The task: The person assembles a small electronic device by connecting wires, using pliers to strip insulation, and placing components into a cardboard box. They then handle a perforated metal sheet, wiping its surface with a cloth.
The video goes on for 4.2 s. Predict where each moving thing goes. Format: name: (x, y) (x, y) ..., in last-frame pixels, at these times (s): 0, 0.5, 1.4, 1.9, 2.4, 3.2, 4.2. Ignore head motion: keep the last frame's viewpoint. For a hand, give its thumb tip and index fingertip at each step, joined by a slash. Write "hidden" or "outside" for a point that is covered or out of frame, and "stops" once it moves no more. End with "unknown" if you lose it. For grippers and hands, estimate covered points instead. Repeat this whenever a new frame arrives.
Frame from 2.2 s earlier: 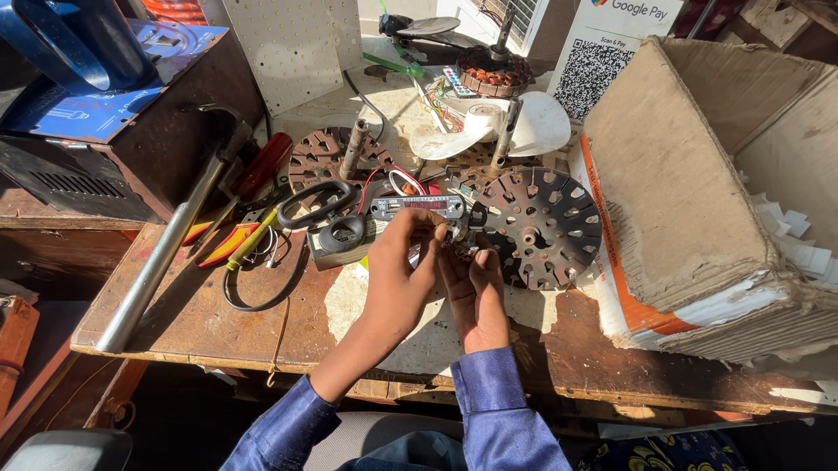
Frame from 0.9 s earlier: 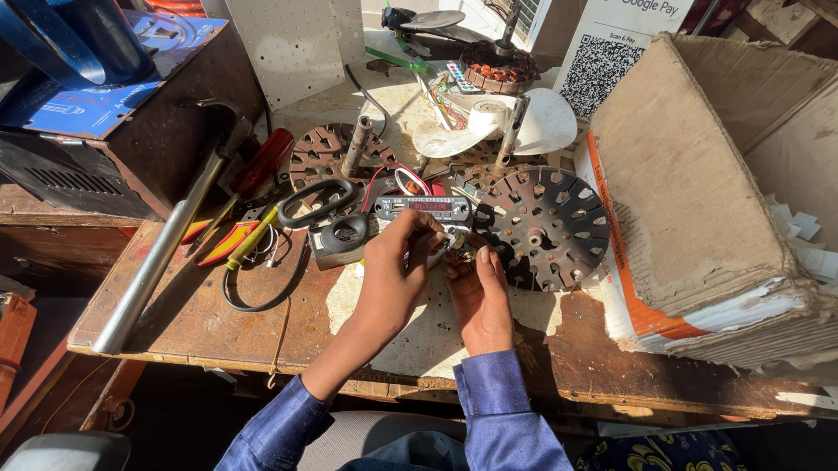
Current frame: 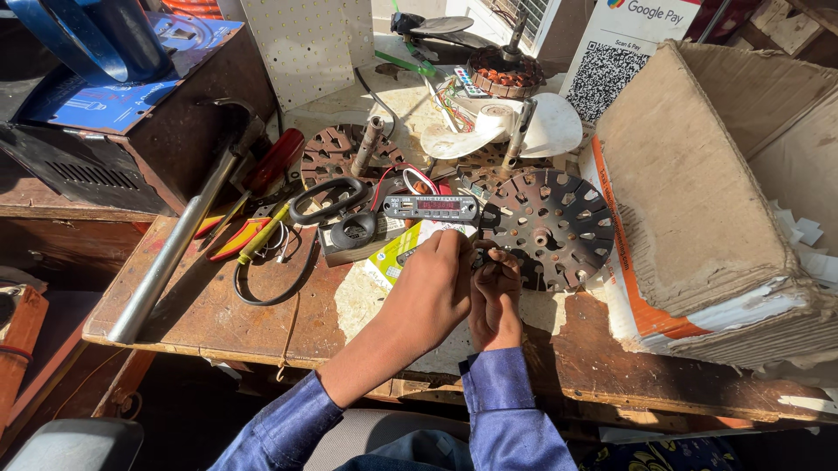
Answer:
small green and white product box: (403, 249) (403, 249) (403, 249) (403, 249) (403, 249) (403, 249) (426, 239)
left hand: (467, 273)/(457, 253) (456, 285)/(464, 259) (469, 271)/(466, 243) (467, 292)/(484, 257) (451, 278)/(462, 249) (454, 288)/(462, 256) (423, 282)/(398, 218)
right hand: (474, 279)/(494, 254) (491, 258)/(481, 246) (488, 268)/(488, 237) (503, 259)/(485, 253) (490, 262)/(483, 256) (491, 263)/(477, 252) (507, 250)/(494, 226)

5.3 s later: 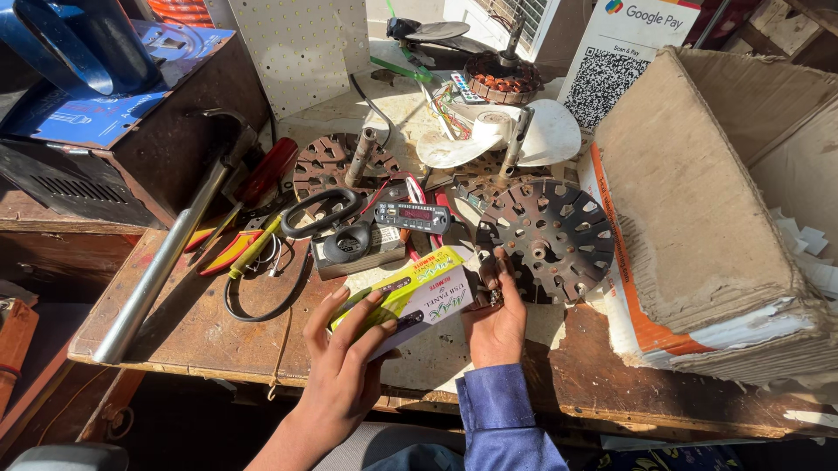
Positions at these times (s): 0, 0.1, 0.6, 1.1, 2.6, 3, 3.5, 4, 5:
black USB audio panel module with wires: (412, 217) (412, 217) (412, 217) (412, 217) (412, 217) (412, 217) (412, 217) (412, 217) (435, 306)
small green and white product box: (409, 300) (416, 307) (434, 292) (359, 219) (395, 209) stops
small metal potentiometer: (487, 293) (486, 293) (482, 296) (477, 298) (486, 281) (459, 270) (460, 271) (470, 268) hidden
short white connector wire: (272, 255) (272, 255) (272, 255) (272, 255) (268, 234) (261, 221) (413, 285) (407, 272) (402, 275)
left hand: (382, 353)/(389, 321) (382, 355)/(395, 332) (391, 313)/(390, 251) (372, 283)/(313, 232) (272, 267)/(257, 242) (275, 251)/(242, 226) (413, 320)/(408, 281) (396, 312)/(386, 264) (402, 300)/(379, 262)
right hand: (507, 271)/(500, 256) (508, 274)/(498, 254) (489, 267)/(482, 254) (491, 263)/(486, 261) (534, 265)/(509, 242) (460, 277)/(468, 258) (447, 283)/(466, 253) (455, 273)/(446, 293) (446, 289)/(438, 269)

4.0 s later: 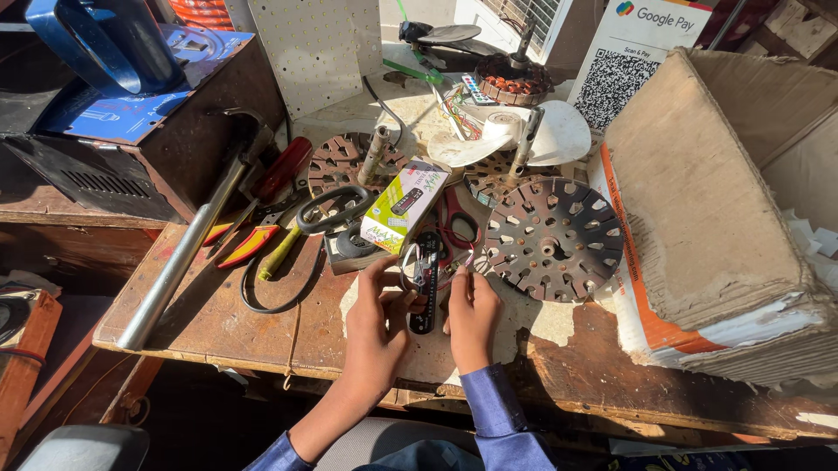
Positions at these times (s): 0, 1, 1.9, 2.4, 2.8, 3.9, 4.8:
black USB audio panel module with wires: (426, 283) (435, 288) (435, 274) (440, 288) (440, 307) (451, 304) (455, 310)
small metal potentiometer: (477, 264) hidden hidden hidden hidden hidden (460, 272)
short white connector wire: (414, 266) (409, 269) (400, 255) (417, 245) (426, 245) (440, 241) (457, 251)
left hand: (402, 305)/(394, 258) (408, 293)/(386, 256) (408, 276)/(385, 248) (425, 275)/(406, 250) (417, 271)/(412, 243) (440, 272)/(429, 235) (436, 286)/(453, 240)
right hand: (462, 269)/(452, 289) (452, 284)/(445, 265) (418, 313)/(438, 249) (439, 310)/(440, 272) (447, 293)/(435, 283) (471, 277)/(464, 265) (481, 283)/(470, 289)

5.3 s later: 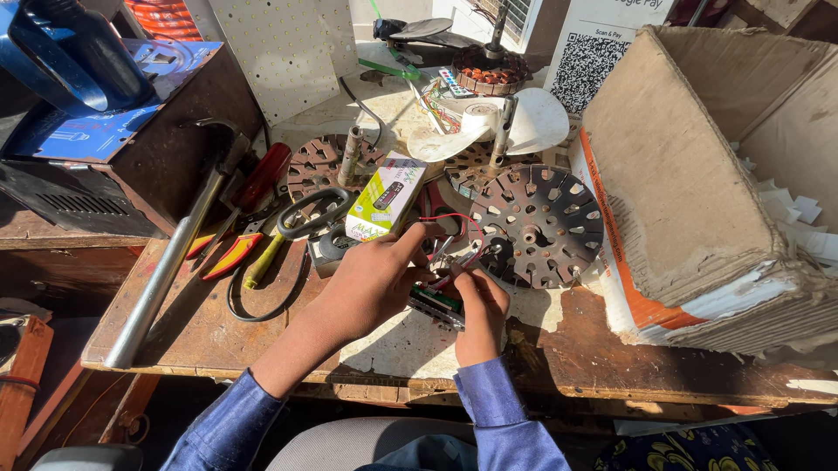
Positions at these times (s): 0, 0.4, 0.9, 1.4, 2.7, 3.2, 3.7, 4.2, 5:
black USB audio panel module with wires: (437, 305) (436, 293) (424, 282) (433, 276) (450, 256) (452, 254) (443, 252) (443, 255) (453, 255)
short white connector wire: (440, 249) (431, 239) (408, 212) (413, 221) (362, 228) hidden hidden hidden hidden
left hand: (418, 275)/(421, 241) (417, 263)/(428, 219) (401, 258)/(417, 235) (399, 266)/(414, 238) (346, 207)/(347, 198) (423, 281)/(443, 252) (418, 269)/(432, 250) (422, 269)/(424, 230) (435, 270)/(440, 240)
right hand: (462, 274)/(452, 270) (457, 273)/(447, 264) (418, 304)/(424, 259) (418, 292)/(430, 264) (437, 278)/(456, 244) (437, 279)/(455, 253) (446, 282)/(451, 255) (444, 279)/(452, 257) (470, 271)/(468, 259)

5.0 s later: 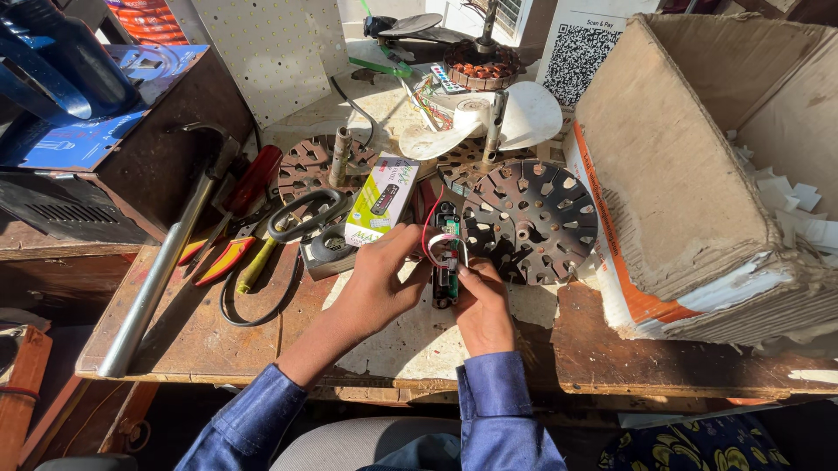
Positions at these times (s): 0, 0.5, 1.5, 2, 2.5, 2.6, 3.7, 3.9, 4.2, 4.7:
black USB audio panel module with wires: (445, 255) (455, 255) (448, 256) (440, 255) (424, 260) (423, 261) (441, 275) (444, 276) stops
short white connector wire: hidden hidden hidden (426, 250) (419, 235) (420, 236) (444, 237) (446, 237) stops
left hand: (425, 271)/(429, 240) (436, 266)/(448, 237) (423, 251)/(435, 206) (414, 289)/(421, 236) (400, 274)/(400, 228) (397, 277)/(405, 229) (406, 296)/(435, 267) (415, 300)/(437, 268) (421, 300)/(434, 270) (409, 305)/(435, 273)
right hand: (464, 271)/(462, 258) (456, 277)/(476, 237) (445, 272)/(464, 240) (439, 279)/(447, 249) (440, 282)/(464, 242) (437, 287)/(451, 247) (455, 300)/(448, 256) stops

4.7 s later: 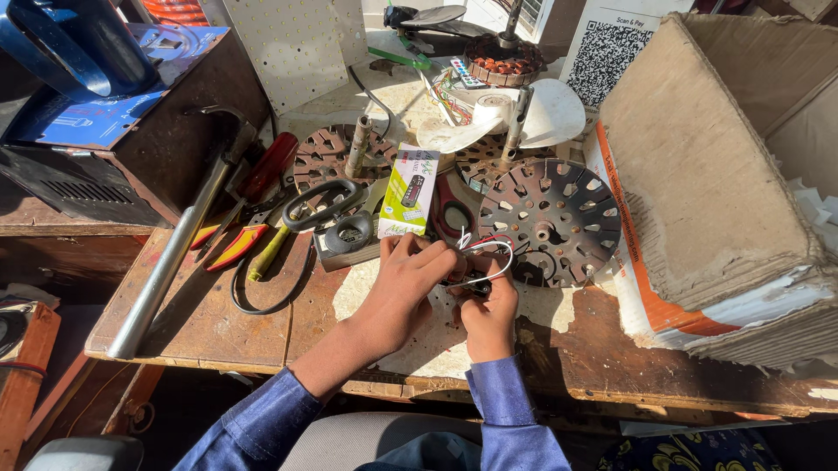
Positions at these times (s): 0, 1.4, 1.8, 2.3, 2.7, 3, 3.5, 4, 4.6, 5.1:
black USB audio panel module with wires: (461, 280) (465, 270) (457, 272) (446, 271) (447, 256) (427, 224) (353, 201) (328, 215) (332, 234) (339, 253)
small metal potentiometer: hidden hidden hidden hidden hidden (461, 262) (455, 270) (425, 271) (441, 268) (445, 264)
left hand: (420, 304)/(449, 274) (421, 292)/(460, 256) (424, 294)/(449, 245) (402, 291)/(443, 228) (398, 269)/(426, 208) (384, 220)/(382, 184) (314, 219)/(303, 187) (303, 258)/(305, 208) (316, 255)/(288, 219) (344, 290)/(309, 222)
right hand: (464, 296)/(462, 259) (460, 285)/(469, 251) (455, 287)/(461, 250) (491, 259)/(470, 247) (523, 262)/(483, 243) (477, 267)/(475, 244) (439, 272)/(459, 251) (416, 273)/(431, 253) (426, 253)/(439, 251) (427, 261)/(444, 250)

